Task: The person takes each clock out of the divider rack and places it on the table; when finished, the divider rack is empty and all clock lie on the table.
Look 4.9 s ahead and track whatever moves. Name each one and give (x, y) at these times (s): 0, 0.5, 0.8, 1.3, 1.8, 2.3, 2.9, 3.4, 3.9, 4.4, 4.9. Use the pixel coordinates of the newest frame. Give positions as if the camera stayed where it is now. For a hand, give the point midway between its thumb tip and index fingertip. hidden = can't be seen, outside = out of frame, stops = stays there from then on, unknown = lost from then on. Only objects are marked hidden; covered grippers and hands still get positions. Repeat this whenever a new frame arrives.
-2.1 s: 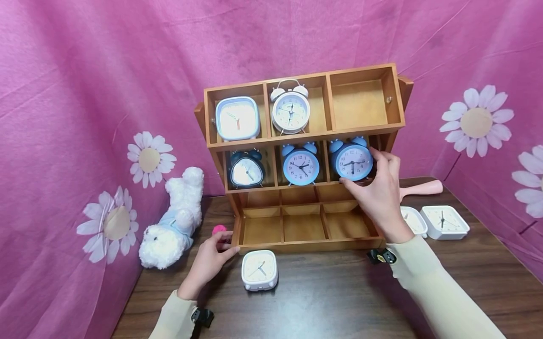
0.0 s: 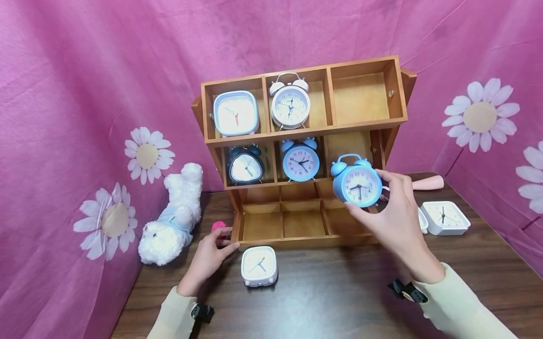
light blue twin-bell alarm clock: (359, 185) (341, 222) (331, 241) (324, 255) (314, 268) (311, 269) (307, 270) stops
right hand: (369, 189) (353, 226) (340, 246) (331, 261) (321, 275) (317, 278) (312, 277) (311, 272) (313, 258) (324, 227) (321, 198)

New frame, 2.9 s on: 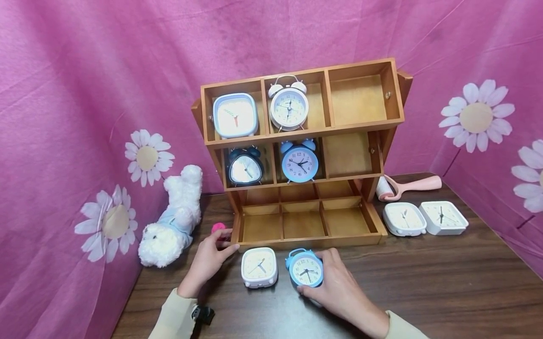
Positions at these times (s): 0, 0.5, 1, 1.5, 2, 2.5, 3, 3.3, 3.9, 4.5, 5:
right hand: (312, 277) (311, 273) (313, 258) (323, 227) (320, 199) (314, 179) (312, 171) (311, 169) (308, 167) stops

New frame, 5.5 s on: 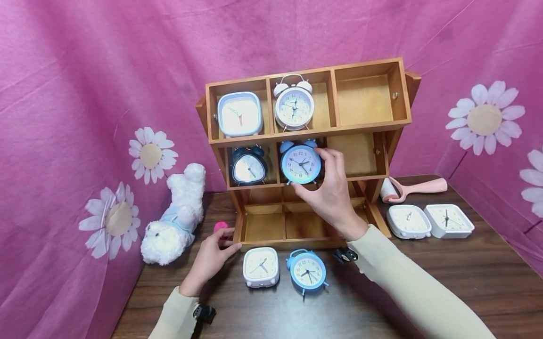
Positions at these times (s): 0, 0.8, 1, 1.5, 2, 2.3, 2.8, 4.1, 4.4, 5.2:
light blue twin-bell alarm clock: (301, 164) (310, 177) (313, 182) (325, 196) (343, 213) (349, 227) (354, 251) (348, 272) stops
right hand: (310, 167) (319, 181) (323, 187) (336, 201) (354, 219) (359, 232) (362, 256) (356, 278) stops

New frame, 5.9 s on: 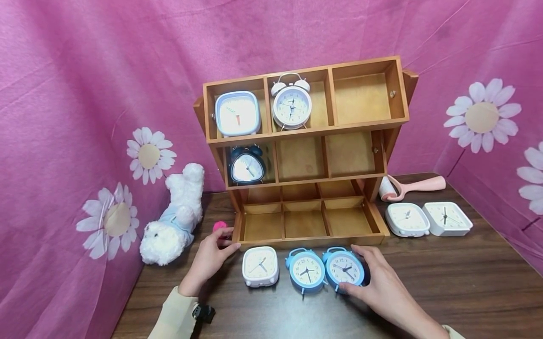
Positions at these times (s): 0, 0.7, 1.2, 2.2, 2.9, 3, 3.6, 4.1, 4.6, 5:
right hand: (351, 269) (326, 250) (310, 239) (285, 212) (266, 190) (264, 184) (255, 174) (253, 169) (250, 168) (248, 168)

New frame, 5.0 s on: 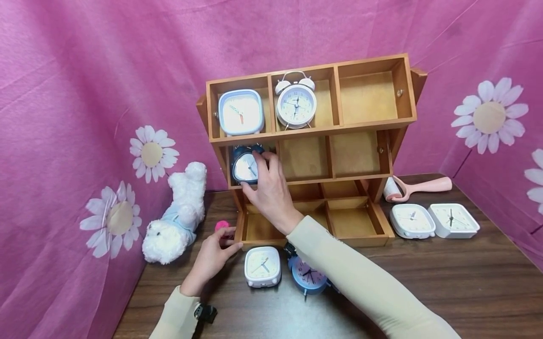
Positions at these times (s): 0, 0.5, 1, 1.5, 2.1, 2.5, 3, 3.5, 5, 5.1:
dark teal triangular alarm clock: (247, 167) (246, 167) (247, 166) (247, 168) (252, 174) (262, 183) (288, 196) (318, 207) (387, 250) (391, 253)
right hand: (251, 168) (246, 167) (247, 166) (247, 166) (250, 174) (262, 184) (288, 199) (320, 210) (388, 254) (391, 258)

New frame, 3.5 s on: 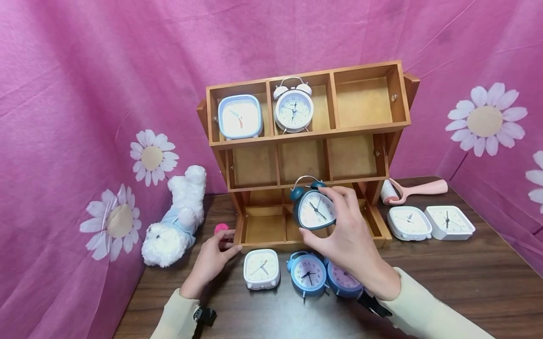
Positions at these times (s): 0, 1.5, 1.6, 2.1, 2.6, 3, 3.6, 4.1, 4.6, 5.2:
dark teal triangular alarm clock: (316, 209) (384, 251) (387, 254) (396, 266) (393, 273) (390, 272) stops
right hand: (317, 212) (384, 255) (387, 259) (397, 268) (396, 275) (394, 273) (392, 272) (394, 273) (392, 262) (374, 219)

